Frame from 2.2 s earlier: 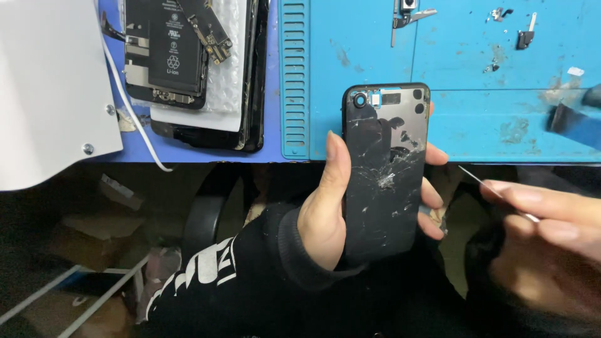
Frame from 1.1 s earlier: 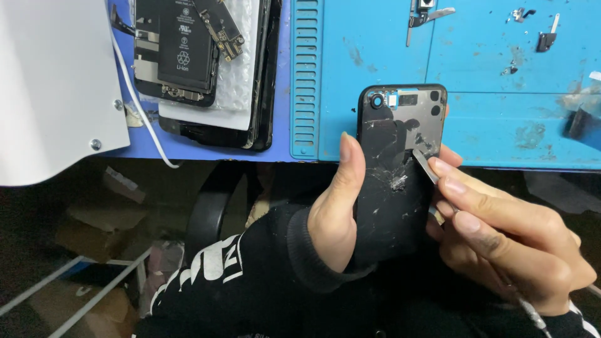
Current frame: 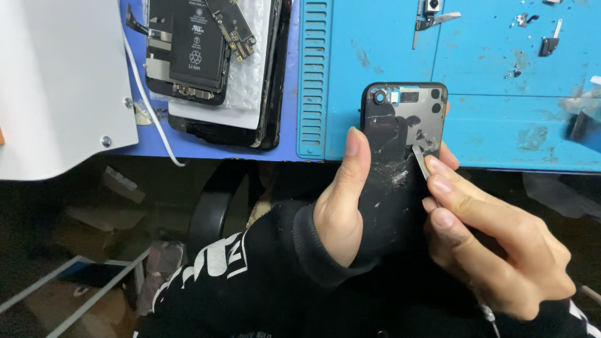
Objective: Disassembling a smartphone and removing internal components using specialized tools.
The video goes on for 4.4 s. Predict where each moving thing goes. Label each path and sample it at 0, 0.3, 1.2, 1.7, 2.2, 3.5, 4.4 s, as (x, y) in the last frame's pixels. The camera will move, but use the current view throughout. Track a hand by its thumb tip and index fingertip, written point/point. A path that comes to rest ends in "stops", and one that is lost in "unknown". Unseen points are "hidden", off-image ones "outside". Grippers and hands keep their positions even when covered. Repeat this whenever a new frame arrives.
black smartphone housing with cracked back: (399, 173) (401, 173) (403, 172) (405, 172) (402, 170) (444, 148) (423, 174)
thin metal pry blade tool: (457, 238) (460, 238) (458, 238) (455, 238) (453, 234) (520, 194) (590, 209)
left hand: (343, 130)/(428, 129) (344, 133)/(428, 144) (356, 139)/(433, 157) (354, 137)/(435, 165) (349, 130)/(439, 157) (478, 207)/(370, 65) (375, 125)/(460, 157)
right hand: (426, 203)/(440, 199) (421, 210)/(445, 201) (430, 199)/(464, 201) (428, 212)/(452, 205) (429, 199)/(441, 192) (442, 226)/(460, 194) outside/(589, 205)

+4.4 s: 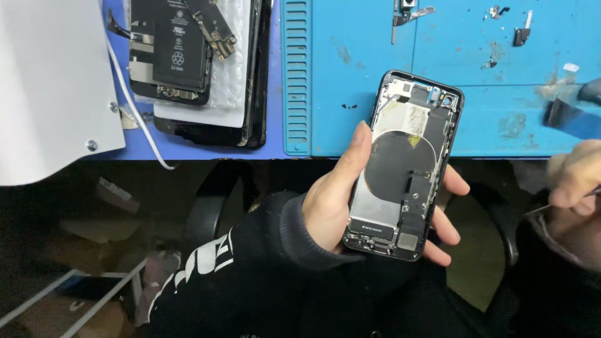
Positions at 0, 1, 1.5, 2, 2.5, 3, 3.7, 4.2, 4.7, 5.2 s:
black smartphone housing with cracked back: (404, 166) (417, 167) (418, 168) (418, 171) (418, 166) (416, 166) (417, 168) stops
thin metal pry blade tool: (578, 195) (507, 95) (502, 95) (505, 93) (499, 77) (497, 76) (500, 83) (498, 85) (501, 88) (502, 87)
left hand: (355, 121)/(439, 148) (366, 127)/(446, 163) (371, 128)/(444, 162) (373, 131)/(443, 165) (368, 115)/(449, 157) (370, 116)/(445, 159) (376, 121)/(445, 160) (374, 123)/(441, 161) (379, 123)/(444, 173) (379, 125)/(444, 174)
right hand: (589, 193)/(576, 191) (501, 98)/(518, 100) (491, 102)/(518, 96) (483, 96)/(506, 99) (481, 78)/(485, 84) (477, 81)/(488, 90) (481, 83)/(492, 98) (471, 87)/(486, 99) (474, 94)/(489, 104) (475, 93)/(488, 96)

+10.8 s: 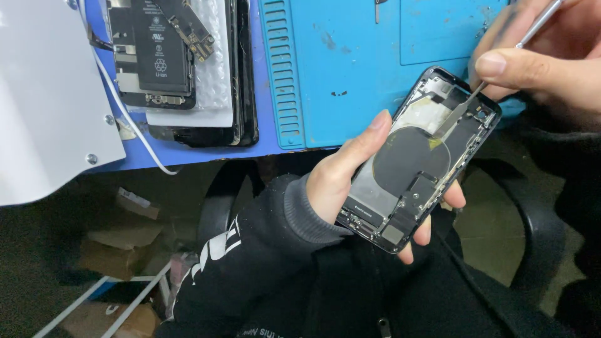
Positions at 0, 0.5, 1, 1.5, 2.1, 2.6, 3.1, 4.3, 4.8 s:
black smartphone housing with cracked back: (416, 160) (415, 159) (414, 161) (416, 163) (418, 159) (419, 161) (421, 164) (424, 169) (451, 148)
thin metal pry blade tool: (507, 59) (507, 57) (501, 64) (501, 66) (509, 62) (507, 62) (506, 61) (496, 66) (551, 42)
left hand: (374, 109)/(440, 164) (372, 107)/(438, 161) (376, 111)/(439, 167) (381, 112)/(447, 165) (380, 111)/(447, 162) (385, 110)/(449, 168) (388, 111)/(451, 170) (395, 113)/(454, 174) (315, 84)/(436, 119)
right hand: (482, 66)/(498, 76) (485, 65)/(496, 64) (476, 72)/(493, 79) (474, 80)/(489, 77) (485, 72)/(502, 76) (486, 67)/(502, 70) (489, 66)/(502, 67) (467, 80)/(488, 77) (523, 53)/(516, 65)

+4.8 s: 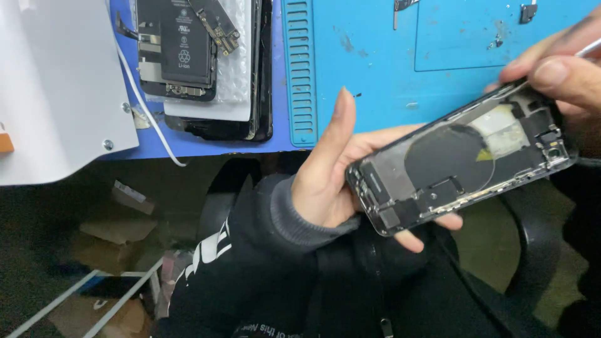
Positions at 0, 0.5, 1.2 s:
black smartphone housing with cracked back: (460, 160) (419, 136) (420, 143)
thin metal pry blade tool: (560, 64) (562, 122) (563, 134)
left hand: (335, 91)/(449, 130) (336, 92)/(403, 63) (359, 103)/(415, 86)
right hand: (532, 73)/(525, 84) (551, 115)/(537, 124) (557, 138)/(540, 137)

